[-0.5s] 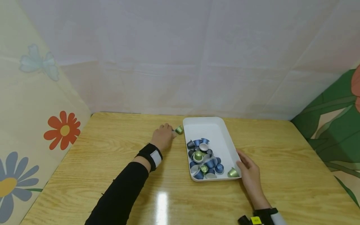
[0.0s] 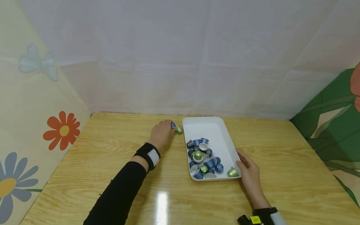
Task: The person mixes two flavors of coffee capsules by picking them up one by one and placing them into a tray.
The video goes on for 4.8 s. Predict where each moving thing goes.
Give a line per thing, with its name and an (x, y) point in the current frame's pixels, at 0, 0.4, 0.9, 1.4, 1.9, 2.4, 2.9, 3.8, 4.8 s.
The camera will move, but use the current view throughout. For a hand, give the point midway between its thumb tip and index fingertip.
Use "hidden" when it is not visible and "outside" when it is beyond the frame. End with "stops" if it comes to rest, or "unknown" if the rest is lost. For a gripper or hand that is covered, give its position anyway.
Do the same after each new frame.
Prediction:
blue coffee capsule: (173, 126) (181, 124) (192, 128) (197, 134) (198, 131) (191, 134) stops
left hand: (181, 128) (188, 126) (200, 129) (205, 135) (205, 134) (200, 125) (189, 124) (188, 133) (184, 127)

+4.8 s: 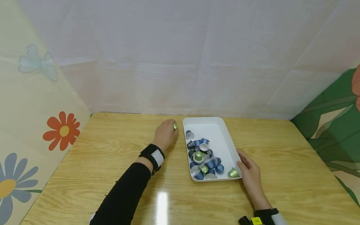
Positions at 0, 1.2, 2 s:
green coffee capsule: (175, 126) (200, 130) (200, 138)
left hand: (184, 128) (210, 130) (207, 130)

